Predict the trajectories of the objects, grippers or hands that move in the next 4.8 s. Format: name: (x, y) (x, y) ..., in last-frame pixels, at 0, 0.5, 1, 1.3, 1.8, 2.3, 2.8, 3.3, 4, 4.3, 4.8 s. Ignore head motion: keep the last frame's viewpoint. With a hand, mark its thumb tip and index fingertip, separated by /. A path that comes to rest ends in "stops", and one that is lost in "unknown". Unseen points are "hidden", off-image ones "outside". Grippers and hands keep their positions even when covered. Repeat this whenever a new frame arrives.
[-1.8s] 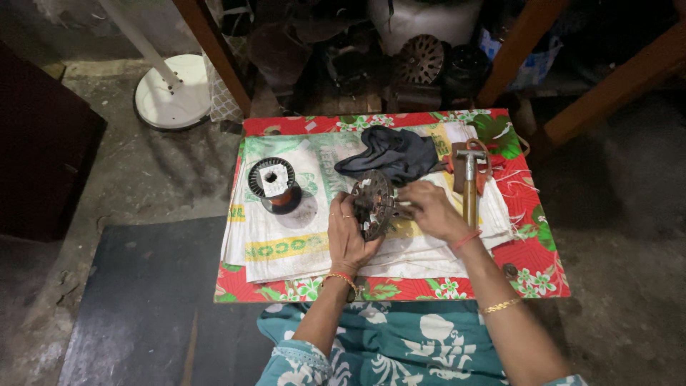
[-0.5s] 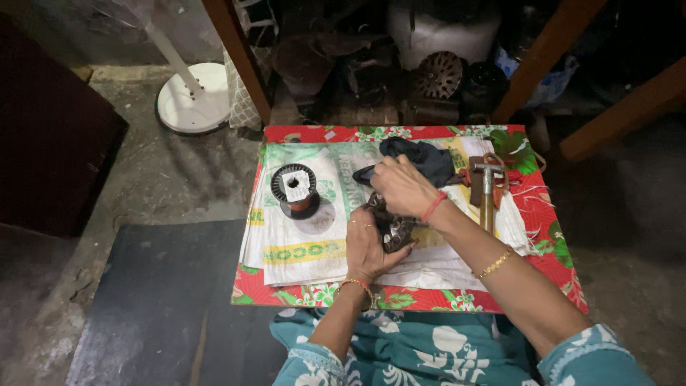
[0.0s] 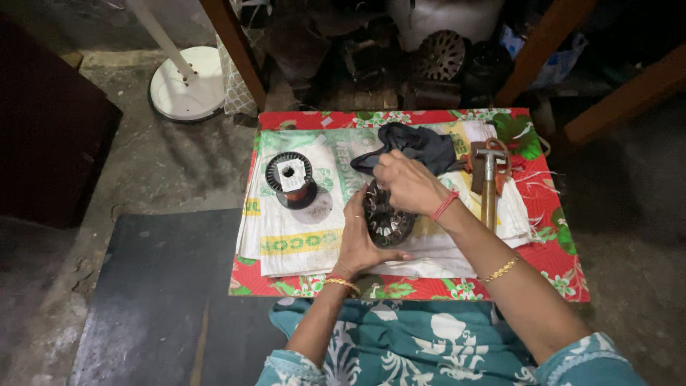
round metal motor stator with shaft: (388, 213) (395, 215) (380, 205) (382, 201) (376, 202) (377, 200) (371, 191) (375, 182) stops
small white insulation paper strip: hidden hidden hidden hidden hidden (453, 181) (444, 195) (417, 220) (413, 225) (412, 217) (407, 221)
left hand: (410, 259)/(362, 187) (407, 257)/(372, 185) (376, 245)/(367, 167) (389, 239)/(361, 172) (388, 240)/(362, 174) (383, 239)/(360, 176) (382, 215)/(344, 180) (416, 243)/(400, 225) (406, 217)/(411, 225) (402, 213)/(401, 222) (401, 213)/(403, 223)
right hand: (391, 187)/(386, 184) (418, 194)/(415, 183) (399, 226)/(398, 215) (389, 231)/(400, 206) (380, 218)/(384, 211) (434, 174)/(440, 174) (442, 194)/(448, 190) (435, 215)/(434, 213) (426, 218)/(431, 214) (421, 222)/(420, 207) (412, 227)/(412, 220)

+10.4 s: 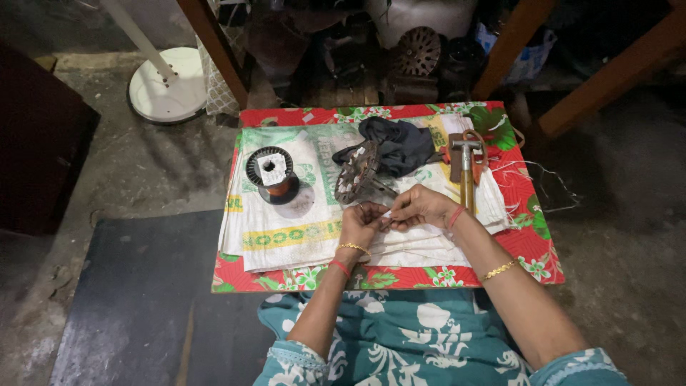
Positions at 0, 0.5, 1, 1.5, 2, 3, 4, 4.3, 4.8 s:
hammer with wooden handle: (466, 182) (466, 182) (466, 182) (466, 182) (466, 182) (441, 164) (415, 172) stops
orange-handled scissors: (477, 165) (477, 165) (477, 165) (477, 165) (477, 165) (477, 165) (479, 173) (444, 175) (462, 195)
small white insulation paper strip: (387, 214) (383, 220) (382, 218) hidden hidden hidden (408, 236) (438, 246) (414, 240)
flat brown rectangular piece: (454, 160) (454, 160) (454, 160) (454, 160) (454, 160) (454, 160) (460, 160) (420, 156) (394, 183)
left hand: (386, 218)/(387, 212) (385, 219)/(387, 215) (384, 219)/(385, 213) (384, 211)/(386, 209) (379, 210)/(377, 212) (388, 214)/(384, 214) (413, 239)/(406, 229) (441, 233)/(442, 239) (414, 234)/(409, 244)
right hand: (396, 214)/(394, 215) (395, 218)/(394, 218) (392, 216)/(391, 215) (389, 213)/(388, 214) (385, 215)/(386, 216) (434, 191)/(446, 164) (470, 195)/(483, 187) (437, 198)/(451, 192) (438, 236)/(427, 221)

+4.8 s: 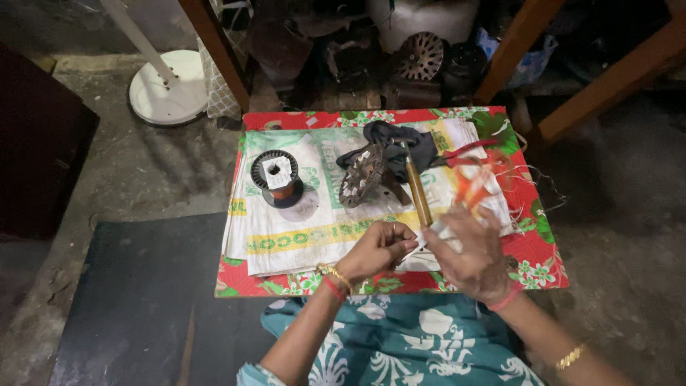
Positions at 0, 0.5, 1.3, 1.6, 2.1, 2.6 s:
orange-handled scissors: (463, 204) (484, 238) (477, 234) (492, 231) (498, 255) (497, 231)
left hand: (414, 242)/(409, 252) (385, 253)/(381, 227) (386, 273)/(387, 230) (384, 277)/(388, 231) (382, 260)/(385, 230) (382, 262)/(386, 230)
right hand: (439, 245)/(428, 230) (428, 233)/(416, 214) (411, 229)/(420, 228) (422, 224)/(436, 217) (445, 253)/(447, 231) (462, 229)/(470, 218)

